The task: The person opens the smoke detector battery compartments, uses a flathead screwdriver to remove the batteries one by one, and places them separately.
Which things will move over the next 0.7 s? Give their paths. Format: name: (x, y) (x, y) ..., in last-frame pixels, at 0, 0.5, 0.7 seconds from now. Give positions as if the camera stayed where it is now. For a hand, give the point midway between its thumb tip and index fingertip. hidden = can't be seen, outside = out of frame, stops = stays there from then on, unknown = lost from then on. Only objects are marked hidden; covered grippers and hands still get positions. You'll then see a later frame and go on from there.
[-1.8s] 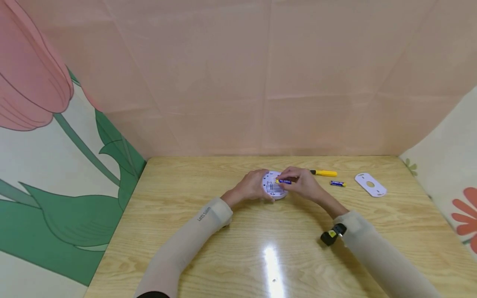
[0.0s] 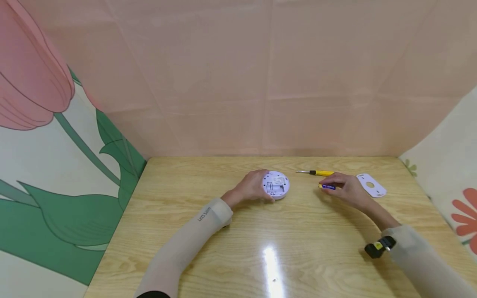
blue and yellow battery: (327, 187) (335, 190) (337, 191)
right hand: (330, 187) (339, 191) (340, 192)

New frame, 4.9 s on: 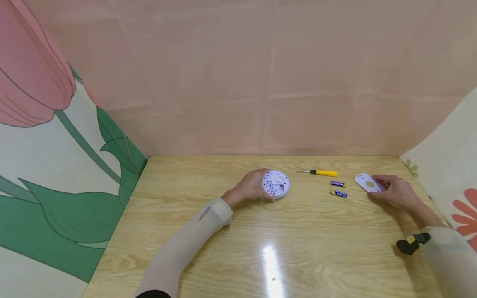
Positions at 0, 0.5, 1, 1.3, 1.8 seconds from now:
white oval mounting plate: (369, 184) (369, 184) (369, 183) (366, 181) (354, 177)
right hand: (379, 186) (378, 186) (378, 186) (376, 184) (362, 180)

